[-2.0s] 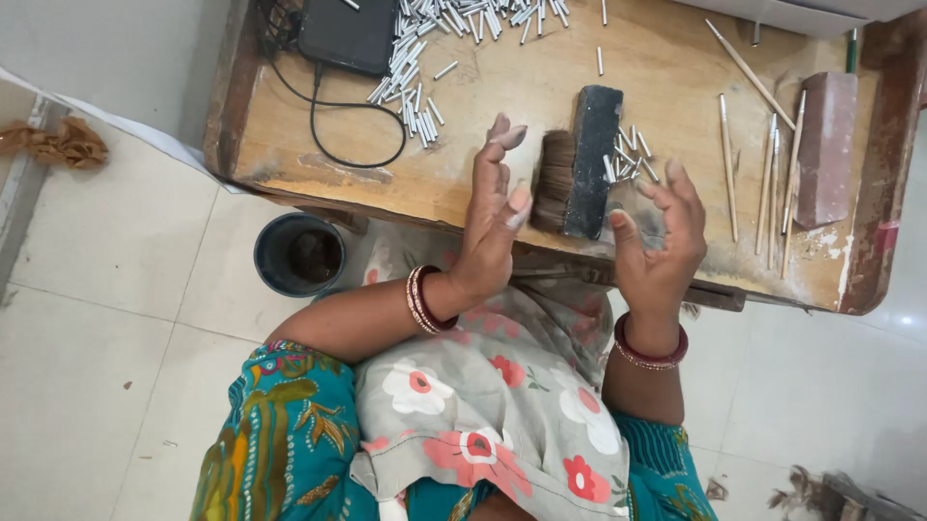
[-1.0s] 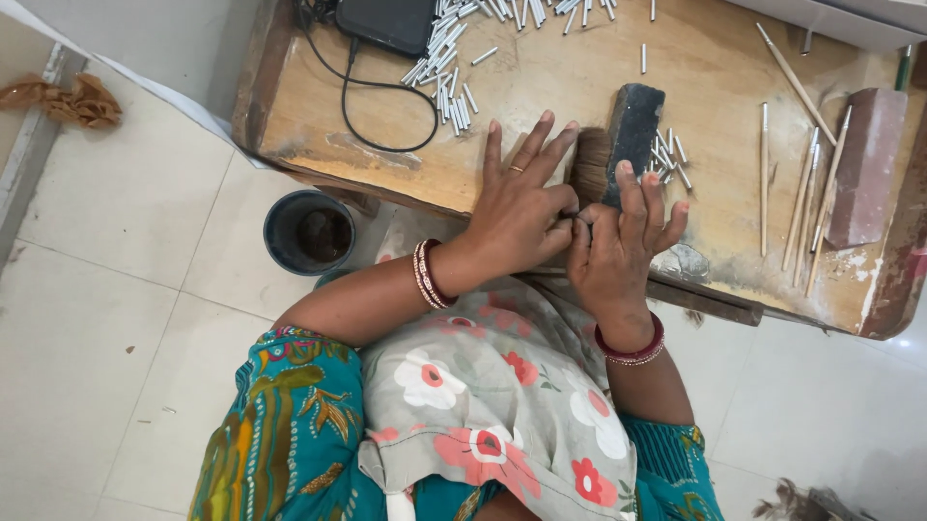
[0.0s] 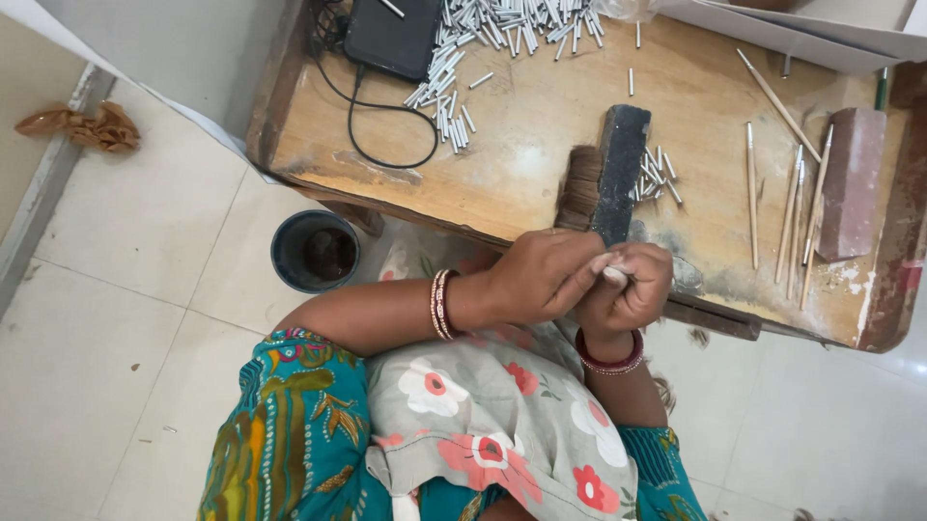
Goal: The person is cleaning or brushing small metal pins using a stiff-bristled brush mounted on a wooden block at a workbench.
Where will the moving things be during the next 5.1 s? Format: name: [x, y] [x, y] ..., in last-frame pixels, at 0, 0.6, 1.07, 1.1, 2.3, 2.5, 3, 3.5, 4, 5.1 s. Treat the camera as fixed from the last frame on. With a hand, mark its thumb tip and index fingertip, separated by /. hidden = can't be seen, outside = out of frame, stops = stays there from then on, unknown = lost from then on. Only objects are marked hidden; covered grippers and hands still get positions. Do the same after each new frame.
small silver metal tube: hidden hidden [624, 252] [624, 252] [616, 269] [613, 261] [613, 265] [597, 249] [600, 258] [601, 269]
left hand: [602, 267]/[592, 265] [572, 152]/[594, 133] [608, 236]/[613, 236] [607, 237]/[613, 237] [602, 261]/[608, 262] [598, 254]/[611, 253] [597, 267]/[604, 259] [580, 244]/[584, 232] [587, 248]/[592, 254] [586, 263]/[597, 264]
right hand: [609, 270]/[619, 261] [648, 265]/[651, 259] [645, 272]/[648, 261] [643, 273]/[648, 262] [607, 271]/[632, 274] [590, 299]/[644, 247] [631, 264]/[623, 264] [598, 303]/[617, 264] [598, 262]/[616, 260] [600, 261]/[615, 274]

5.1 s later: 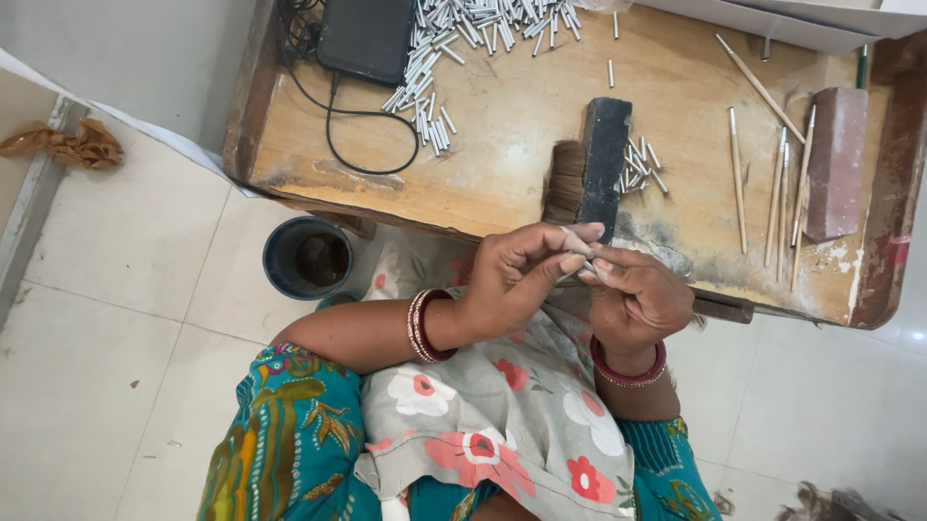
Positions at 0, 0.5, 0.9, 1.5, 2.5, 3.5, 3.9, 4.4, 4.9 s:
small silver metal tube: [589, 265] [619, 234] [640, 212] stops
left hand: [573, 260]/[584, 260] [550, 249]/[575, 159] [570, 218]/[559, 144] [544, 238]/[542, 222] [577, 269]/[565, 266] [450, 44]/[454, 35] [589, 201]/[601, 186] [598, 245]/[605, 243] [591, 260]/[599, 253]
right hand: [587, 257]/[604, 269] [608, 228]/[633, 209] [577, 235]/[590, 228] [560, 224]/[570, 230] [616, 269]/[615, 267] [636, 264]/[642, 255] [629, 268]/[628, 259] [636, 282]/[639, 267] [595, 285]/[649, 267]

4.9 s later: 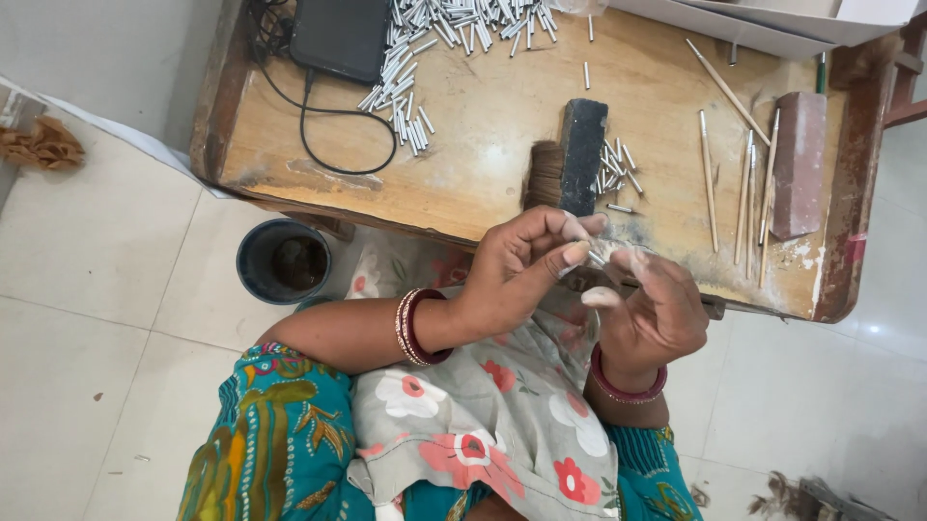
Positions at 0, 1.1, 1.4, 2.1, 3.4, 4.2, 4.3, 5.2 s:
small silver metal tube: hidden hidden hidden hidden hidden [601, 229] [598, 233] [591, 254]
left hand: [576, 252]/[583, 246] [551, 250]/[560, 147] [570, 233]/[552, 158] [531, 235]/[528, 217] [512, 158]/[514, 144] [590, 218]/[592, 216] [586, 221]/[590, 219] [576, 247]/[581, 241]
right hand: [580, 277]/[632, 258] [621, 209]/[643, 195] [574, 231]/[591, 222] [545, 221]/[552, 220] [604, 257]/[609, 250] [629, 258]/[619, 249] [628, 257]/[622, 248] [573, 277]/[622, 259]

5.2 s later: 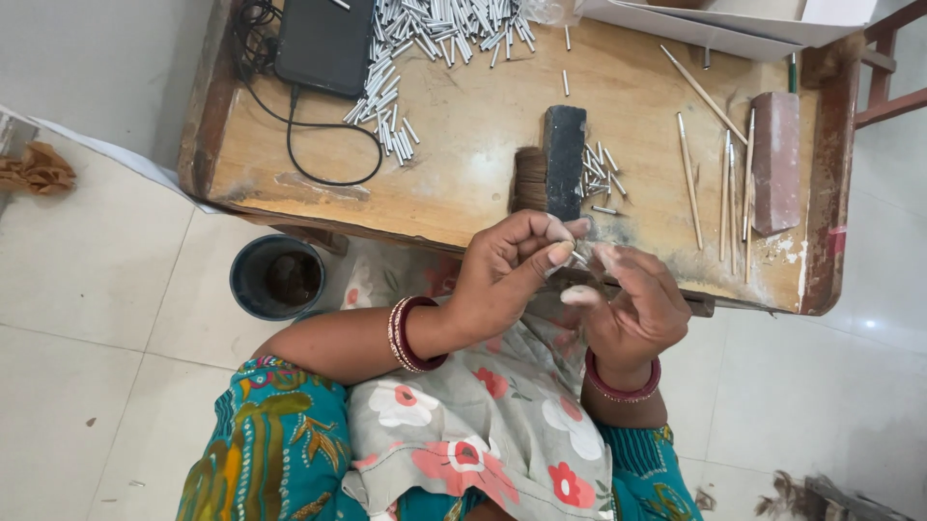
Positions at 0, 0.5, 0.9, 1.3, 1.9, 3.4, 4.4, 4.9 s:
left hand: [562, 250]/[568, 245] [566, 266]/[568, 265] [567, 269]/[574, 267] [559, 262]/[561, 266] [550, 243]/[530, 165] [562, 262]/[555, 259] [541, 251]/[535, 242] [395, 94]/[395, 94]
right hand: [561, 279]/[608, 260] [585, 266]/[598, 271] [585, 263]/[595, 270] [580, 262]/[585, 272] [555, 239]/[570, 228] [574, 267]/[586, 259] [566, 261]/[572, 256] [603, 268]/[610, 259]

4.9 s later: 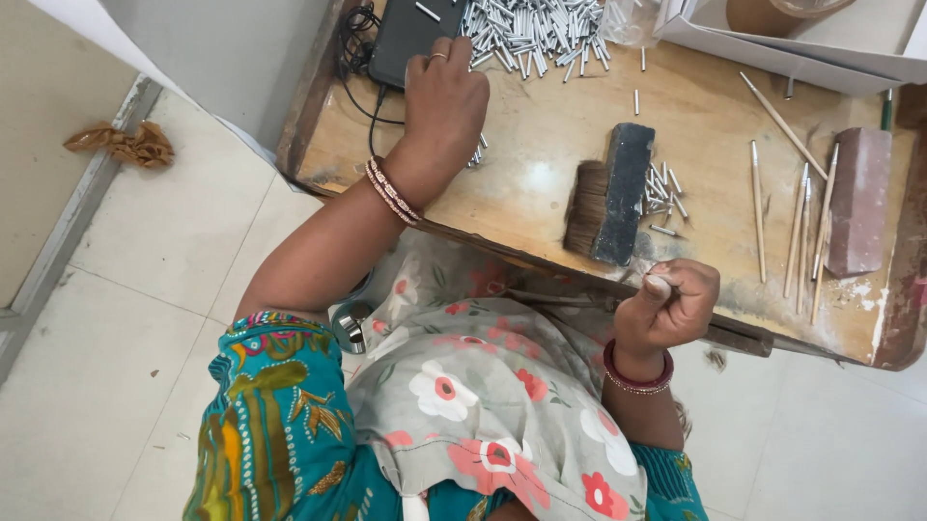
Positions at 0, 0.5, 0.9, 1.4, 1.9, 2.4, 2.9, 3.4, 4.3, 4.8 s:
small silver metal tube: hidden [633, 259] [641, 277] [636, 284] [635, 298] [631, 287] [692, 183] stops
left hand: [469, 99]/[469, 100] [624, 250]/[628, 242] [622, 263]/[629, 261] [618, 279]/[623, 274] [617, 291]/[618, 286] [613, 281]/[615, 276] [607, 263]/[586, 175] [549, 220]/[552, 176] [617, 269]/[597, 272] [583, 236]/[580, 244]
right hand: [655, 282]/[663, 276] [655, 288]/[651, 279] [662, 296]/[662, 287] [614, 308]/[659, 291] [646, 292]/[659, 294] [648, 277]/[647, 281] [605, 258]/[624, 249] [573, 243]/[577, 250] [625, 273]/[639, 276] [673, 277]/[670, 279]

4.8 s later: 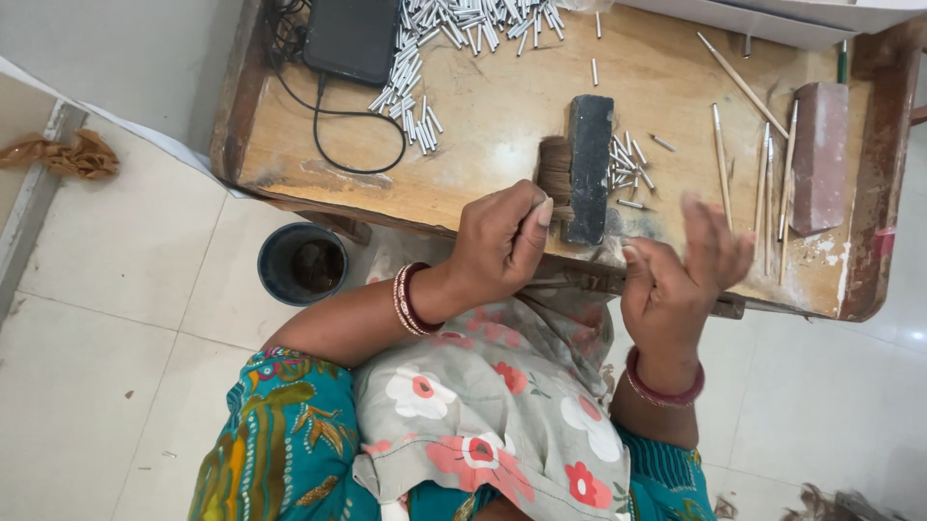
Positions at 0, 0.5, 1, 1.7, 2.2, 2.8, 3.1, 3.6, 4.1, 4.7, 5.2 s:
small silver metal tube: hidden hidden hidden [612, 239] [608, 260] [607, 271] [603, 272] [638, 208] hidden hidden hidden
left hand: [554, 210]/[551, 219] [574, 247]/[566, 253] [416, 74]/[417, 77] [597, 228]/[602, 226] [586, 244]/[592, 242] [587, 264]/[592, 260] [589, 271]/[591, 268] [570, 218]/[569, 166] [584, 254]/[567, 163] [527, 237]/[531, 208] [538, 239]/[535, 226]
right hand: [649, 244]/[646, 246] [576, 251]/[588, 246] [639, 257]/[644, 248] [635, 262]/[634, 252] [629, 274]/[644, 270] [620, 268]/[630, 276] [611, 265]/[618, 272] [638, 225]/[652, 221] [583, 238]/[595, 226] [551, 229]/[558, 240] [584, 235]/[593, 230]

